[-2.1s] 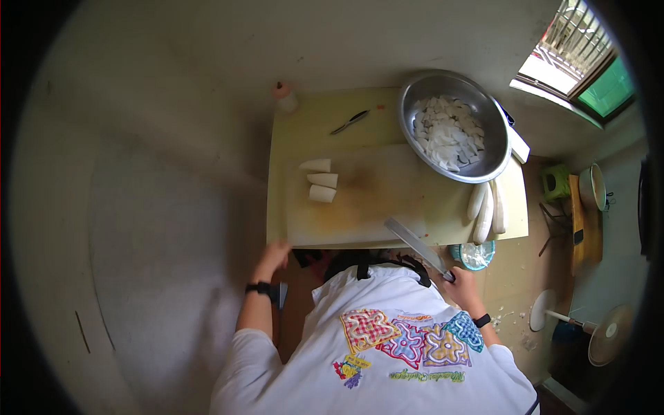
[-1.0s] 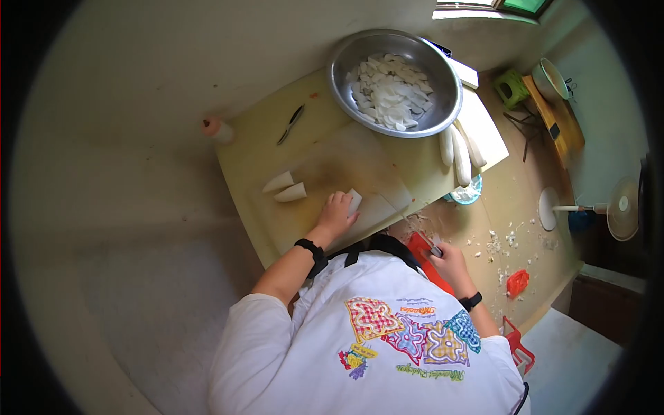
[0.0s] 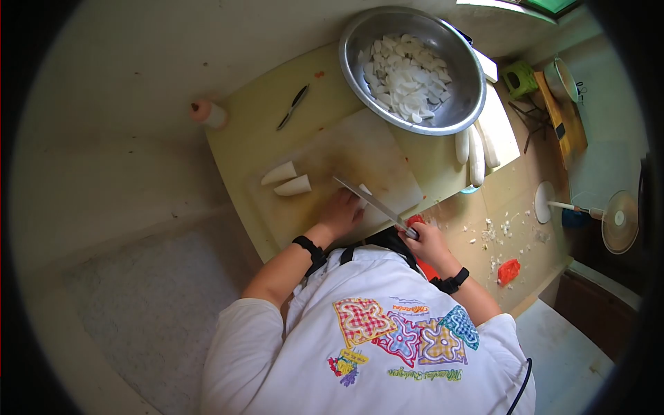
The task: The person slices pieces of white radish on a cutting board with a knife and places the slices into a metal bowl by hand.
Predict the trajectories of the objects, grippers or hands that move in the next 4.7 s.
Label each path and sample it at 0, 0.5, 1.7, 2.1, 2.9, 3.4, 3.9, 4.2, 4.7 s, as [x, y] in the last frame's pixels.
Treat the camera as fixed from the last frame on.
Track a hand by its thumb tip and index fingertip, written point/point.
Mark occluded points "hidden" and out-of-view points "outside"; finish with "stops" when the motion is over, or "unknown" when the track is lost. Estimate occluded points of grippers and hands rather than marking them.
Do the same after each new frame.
steel cleaver: [375, 203] [373, 200] [372, 199] [363, 191] [359, 180] [367, 190] stops
right hand: [400, 235]/[411, 235] [400, 231]/[412, 234] [396, 229]/[408, 235] [388, 219]/[398, 225] [383, 210]/[396, 217] [393, 223]/[401, 229] [393, 222]/[395, 226] stops

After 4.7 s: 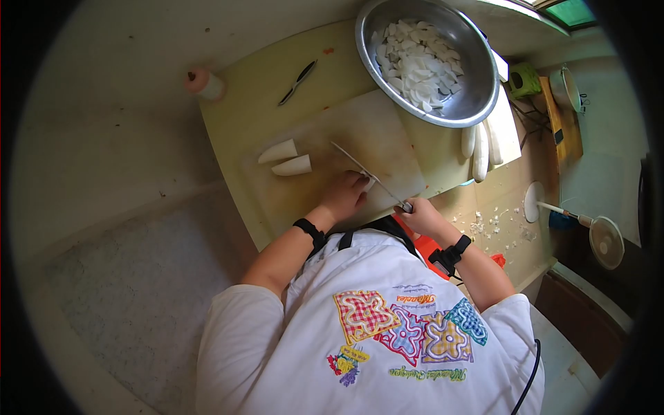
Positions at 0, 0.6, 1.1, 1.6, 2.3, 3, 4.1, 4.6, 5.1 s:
steel cleaver: [371, 176] [364, 171] [365, 174] [373, 176] [389, 232] [400, 242] [413, 210] [385, 189] [379, 185]
thin white radish slice: hidden [376, 181] [376, 182] [399, 174] [413, 211] [418, 218] hidden hidden hidden
left hand: [363, 196]/[368, 181] [364, 195]/[369, 181] [364, 196]/[369, 181] [371, 226]/[376, 213] [398, 204]/[398, 196] [424, 230]/[417, 220] [323, 163]/[319, 158] [362, 194]/[366, 185] [362, 194]/[367, 184]
right hand: [396, 211]/[401, 214] [389, 200]/[402, 211] [388, 205]/[396, 209] [412, 212]/[420, 210] [430, 253]/[439, 244] [433, 260]/[444, 256] [436, 248]/[442, 247] [412, 224]/[417, 225] [406, 215]/[413, 217]

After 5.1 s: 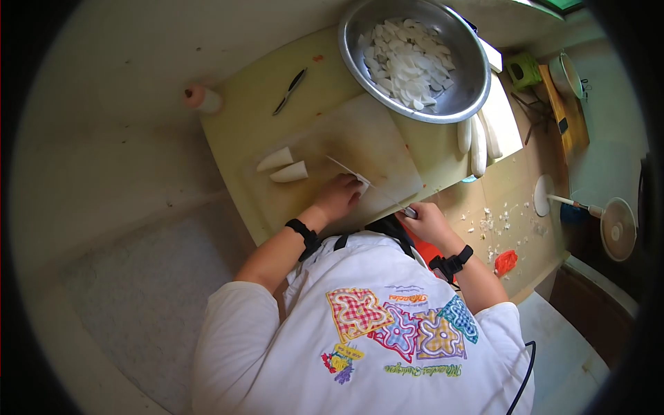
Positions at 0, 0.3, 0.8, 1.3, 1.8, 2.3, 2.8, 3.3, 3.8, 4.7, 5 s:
steel cleaver: [371, 186] [369, 187] [367, 187] [358, 176] [362, 172] [405, 170] [409, 194] [417, 192] [407, 199] [376, 195] [377, 193]
thin white radish slice: hidden hidden [365, 174] [365, 174] [365, 174] [365, 174] [381, 154] [402, 127] hidden hidden hidden
left hand: [356, 196]/[361, 186] [356, 197]/[362, 185] [357, 195]/[361, 186] [358, 194]/[360, 187] [353, 196]/[355, 191] [331, 177]/[334, 168] [366, 177]/[365, 171] [399, 127]/[397, 119] [355, 186]/[353, 182] [355, 203]/[363, 191] [355, 204]/[363, 190]
right hand: [400, 215]/[408, 216] [399, 215]/[408, 218] [397, 215]/[403, 217] [388, 204]/[398, 210] [389, 201]/[401, 208] [420, 218]/[429, 228] [425, 245]/[433, 251] [428, 245]/[436, 253] [423, 245]/[431, 253] [406, 225]/[418, 231] [406, 225]/[417, 229]

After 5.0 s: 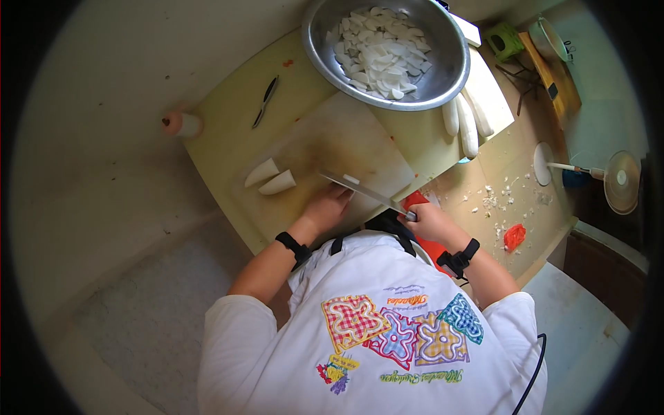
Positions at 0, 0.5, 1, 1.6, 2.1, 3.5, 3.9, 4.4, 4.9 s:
steel cleaver: [366, 192] [362, 190] [347, 180] [350, 179] [372, 214] [389, 191] [374, 193] stops
thin white radish slice: hidden [351, 178] [351, 178] [354, 179] [370, 194] hidden hidden hidden hidden
left hand: [347, 205]/[353, 191] [346, 205]/[353, 190] [347, 204]/[352, 191] [356, 217]/[360, 208] [368, 208]/[368, 189] [326, 204]/[325, 193] [336, 203]/[342, 191] [343, 203]/[349, 189] [343, 205]/[350, 188]
right hand: [400, 220]/[412, 223] [395, 219]/[408, 221] [378, 206]/[387, 209] [381, 204]/[392, 206] [419, 232]/[426, 223] [425, 232]/[429, 231] [410, 224]/[416, 224] [405, 220]/[418, 222] [404, 222]/[417, 224]

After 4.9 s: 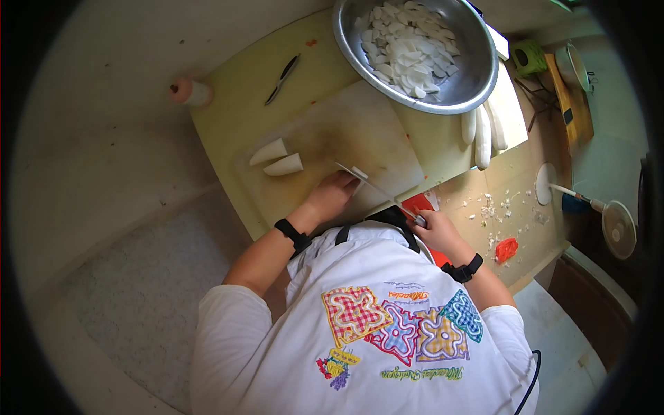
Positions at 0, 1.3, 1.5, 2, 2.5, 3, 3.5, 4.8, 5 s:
steel cleaver: [378, 189] [362, 179] [361, 177] [383, 195] [392, 232] [396, 239] [437, 226] [461, 213] [446, 210]
thin white radish slice: hidden [361, 171] [361, 171] [377, 174] [389, 205] [384, 204] [380, 203] hidden hidden
left hand: [349, 197]/[359, 181] [353, 195]/[361, 181] [350, 196]/[357, 183] [364, 188]/[370, 174] [386, 215]/[382, 208] [393, 212]/[387, 204] [352, 166]/[352, 158] [405, 119]/[396, 117] [361, 167]/[354, 161]
right hand: [409, 224]/[421, 228] [393, 209]/[397, 209] [392, 209]/[396, 207] [421, 222]/[430, 217] [434, 257]/[442, 253] [436, 264]/[445, 261] [458, 267]/[463, 270] [459, 258]/[463, 268] [454, 254]/[460, 262]

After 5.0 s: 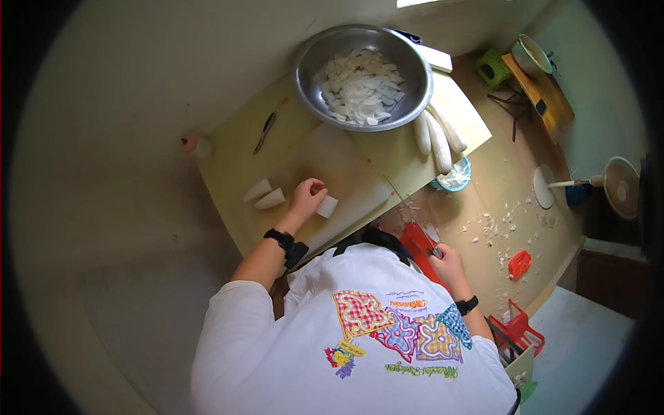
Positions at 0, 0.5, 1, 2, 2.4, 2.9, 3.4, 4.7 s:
steel cleaver: [410, 212] [355, 214] [349, 210] [347, 208] [347, 209] [353, 210] [345, 206] [364, 213]
thin white radish slice: hidden hidden hidden hidden hidden hidden [329, 195] [350, 195]
left hand: [328, 188]/[323, 186] [323, 218]/[327, 206] [323, 216]/[327, 205] [323, 216]/[326, 204] [322, 217]/[327, 202] [322, 217]/[327, 203] [322, 215]/[327, 203] [339, 199]/[340, 195]
right hand: [428, 251]/[439, 259] [383, 235]/[395, 236] [377, 234]/[390, 235] [376, 232]/[390, 235] [376, 232]/[391, 235] [383, 234]/[393, 237] [373, 231]/[387, 236] [405, 236]/[411, 230]

